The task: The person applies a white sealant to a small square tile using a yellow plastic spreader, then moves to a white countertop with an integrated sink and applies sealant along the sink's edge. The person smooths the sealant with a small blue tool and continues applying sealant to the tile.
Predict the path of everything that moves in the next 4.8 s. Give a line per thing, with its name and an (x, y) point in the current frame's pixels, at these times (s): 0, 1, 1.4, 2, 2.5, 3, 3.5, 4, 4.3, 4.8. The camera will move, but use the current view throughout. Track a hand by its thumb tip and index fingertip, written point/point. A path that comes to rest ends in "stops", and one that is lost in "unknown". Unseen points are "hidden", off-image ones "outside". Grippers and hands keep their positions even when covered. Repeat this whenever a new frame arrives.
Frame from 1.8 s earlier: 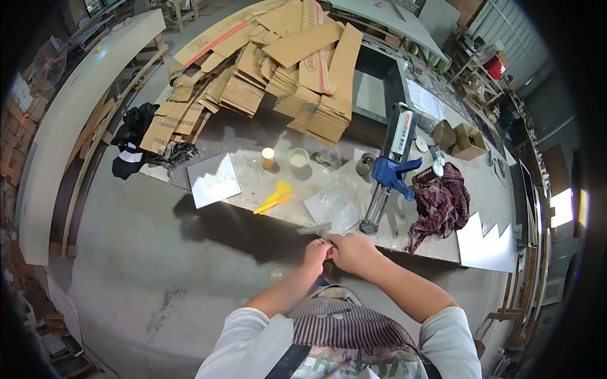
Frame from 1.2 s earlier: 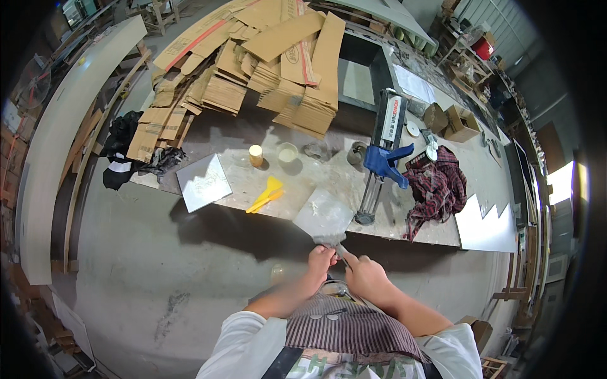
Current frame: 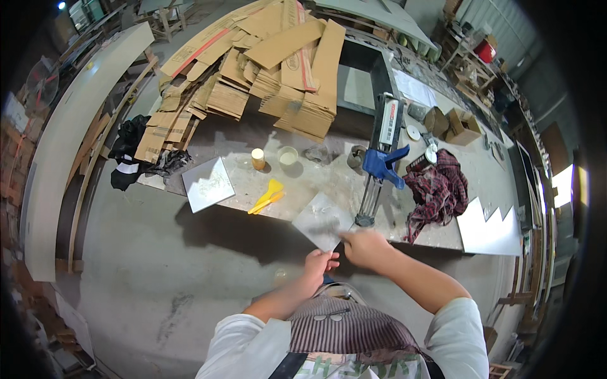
grey metal scraper: (338, 234) (349, 239) (349, 236) (341, 228) (330, 219) (342, 229) (336, 234) (330, 210) (326, 209) (334, 234)
left hand: (330, 253)/(332, 255) (327, 259)/(329, 262) (325, 260)/(326, 264) (326, 257)/(325, 260) (326, 258)/(326, 260) (318, 254)/(319, 255) (312, 252)/(314, 249) (313, 252)/(315, 250) (314, 248)/(313, 246) (310, 247)/(309, 241)
right hand: (347, 246)/(342, 234) (364, 249)/(357, 238) (369, 245)/(359, 238) (358, 235)/(347, 228) (352, 234)/(342, 225) (358, 236)/(347, 228) (357, 241)/(344, 233) (352, 225)/(343, 215) (347, 224)/(339, 214) (351, 240)/(337, 230)

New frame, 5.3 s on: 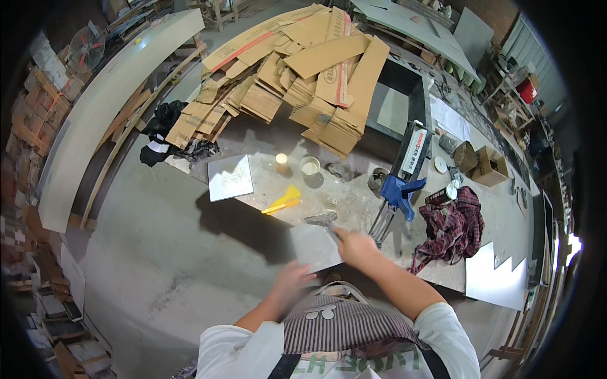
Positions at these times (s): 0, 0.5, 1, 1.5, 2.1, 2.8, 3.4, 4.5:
small grey square tile: (316, 246) (309, 250) (317, 247) (420, 247) (441, 230) (440, 264) (395, 283) (193, 280)
grey metal scraper: (329, 226) (355, 240) (348, 227) stops
red plaid cloth: (449, 230) (449, 230) (449, 230) (446, 233) (436, 236) (436, 243) stops
left hand: (306, 265)/(307, 260) (288, 259)/(292, 255) (288, 260)/(294, 249) (384, 253)/(389, 243) (406, 239)/(410, 227) (412, 272)/(416, 261) (376, 282)/(375, 279) (183, 290)/(185, 281)
right hand: (344, 248)/(340, 233) (369, 263)/(365, 250) (372, 260)/(375, 244) (433, 241)/(449, 229) (411, 241)/(418, 229) (421, 263)/(435, 243) (401, 271)/(405, 263) (281, 197)/(276, 206)

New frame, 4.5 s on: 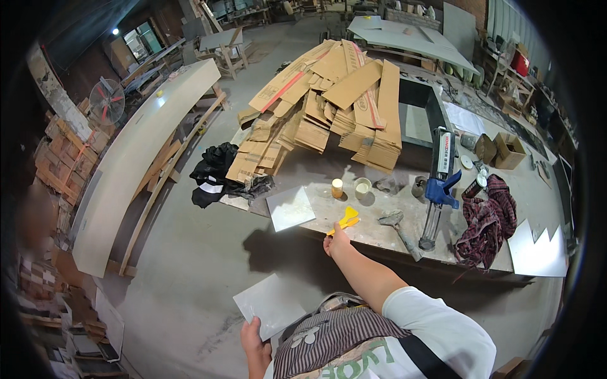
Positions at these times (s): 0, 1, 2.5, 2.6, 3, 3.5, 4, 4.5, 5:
small grey square tile: (268, 306) (272, 299) (343, 229) stops
yellow plastic spreaders: (345, 220) (342, 219) (457, 260) (459, 257) (470, 270) (462, 255) (419, 261) (397, 236) (381, 231)
blue-handled caulking gun: (439, 185) (439, 185) (439, 185) (439, 185) (441, 181) (365, 133) (296, 253) (301, 245) (305, 238)
left hand: (256, 318)/(256, 311) (258, 310)/(259, 303) (371, 217)/(374, 224) (404, 206)/(414, 220) (430, 187)/(439, 196) (365, 186)/(376, 175) (302, 295)/(307, 282) (290, 273)/(297, 271) (290, 264)/(297, 264)
right hand: (336, 221)/(332, 232) (334, 240)/(337, 226) (444, 281)/(442, 275) (446, 279)/(444, 273) (455, 291)/(452, 287) (448, 275)/(445, 270) (414, 274)/(412, 276) (388, 253)/(389, 251) (370, 245)/(371, 245)

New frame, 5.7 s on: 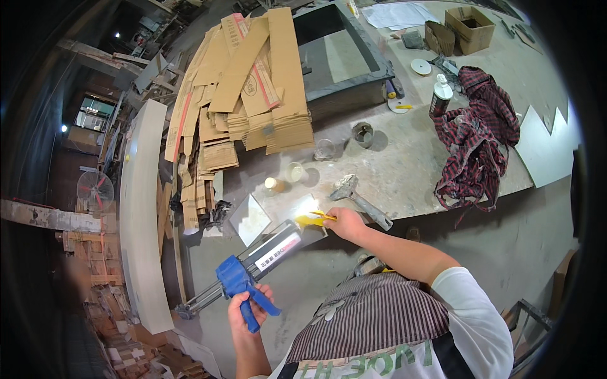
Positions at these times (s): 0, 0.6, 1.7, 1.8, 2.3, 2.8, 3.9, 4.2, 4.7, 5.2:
yellow plastic spreaders: (314, 219) (327, 222) (319, 225) (318, 225) (319, 217) (322, 214) (316, 245) (309, 256) (302, 270) (299, 298)
blue-handled caulking gun: (247, 268) (245, 274) (247, 269) (247, 269) (244, 274) (210, 281) (262, 217) (255, 236) (250, 263) (253, 296)
red plaid cloth: (470, 157) (470, 157) (470, 157) (470, 157) (470, 157) (470, 157) (468, 158) (464, 164) (402, 65) (350, 73)
left hand: (245, 294)/(257, 286) (246, 300)/(257, 291) (245, 294)/(257, 287) (246, 294)/(259, 286) (244, 303)/(256, 292) (254, 314)/(243, 289) (306, 263)/(300, 231) (301, 276)/(292, 245) (301, 293)/(289, 264) (303, 319)/(289, 295)
right hand: (325, 224)/(329, 219) (336, 227)/(343, 225) (330, 229)/(335, 226) (329, 229)/(334, 226) (329, 222)/(335, 220) (330, 221)/(332, 224) (456, 167)/(463, 128) (480, 162)/(483, 140) (432, 54)/(424, 27) (359, 83)/(368, 66)

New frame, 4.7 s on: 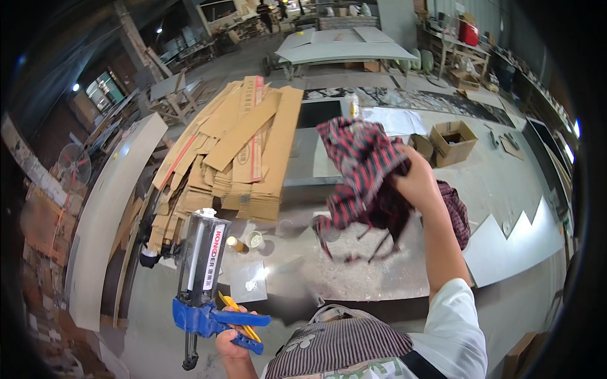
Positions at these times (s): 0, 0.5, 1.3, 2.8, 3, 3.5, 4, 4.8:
small grey square tile: (249, 282) (249, 282) (249, 282) (249, 282) (249, 282) (249, 282) (251, 282) (505, 336)
yellow plastic spreaders: (239, 316) (231, 337) (268, 329) (454, 286) (449, 289) (383, 311) (365, 345) outside
blue-handled caulking gun: (198, 297) (192, 324) (229, 287) (345, 203) (346, 207) (350, 204) (350, 204) hidden
red plaid cloth: (365, 180) (330, 170) (328, 175) (328, 175) (328, 175) (328, 175) (328, 175) hidden
left hand: (233, 333)/(230, 308) (229, 354)/(223, 332) (255, 332)/(263, 306) (353, 222)/(360, 204) (350, 224)/(370, 215) (273, 316)/(281, 315) (237, 293)/(243, 288) (479, 319)/(482, 317)
right hand: (393, 175)/(395, 151) (332, 181)/(346, 167) (311, 299)/(299, 269) (453, 276)/(452, 283) (445, 281)/(446, 286) (378, 314)/(377, 313) (356, 350)/(355, 352) outside

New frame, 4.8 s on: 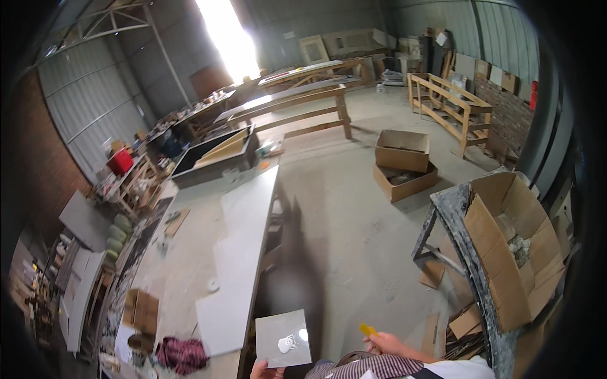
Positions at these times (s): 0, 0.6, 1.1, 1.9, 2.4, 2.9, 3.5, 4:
small grey square tile: (283, 339) (306, 196) (326, 138) (354, 90) (375, 76) (387, 69) (372, 67) (352, 66)
yellow plastic spreaders: (369, 332) (370, 218) (360, 152) (368, 105) (386, 87) (398, 74) (380, 69) (358, 66)
left hand: (262, 362)/(266, 353) (290, 214)/(295, 212) (312, 149)/(315, 149) (346, 99)/(350, 99) (369, 84)/(373, 84) (382, 79)/(386, 83) (375, 78)/(376, 82) (354, 75)/(356, 76)
right hand: (369, 340)/(363, 343) (370, 223)/(370, 225) (358, 155)/(357, 159) (363, 106)/(362, 109) (383, 89)/(383, 90) (394, 77)/(395, 78) (380, 71)/(379, 71) (359, 67)/(358, 68)

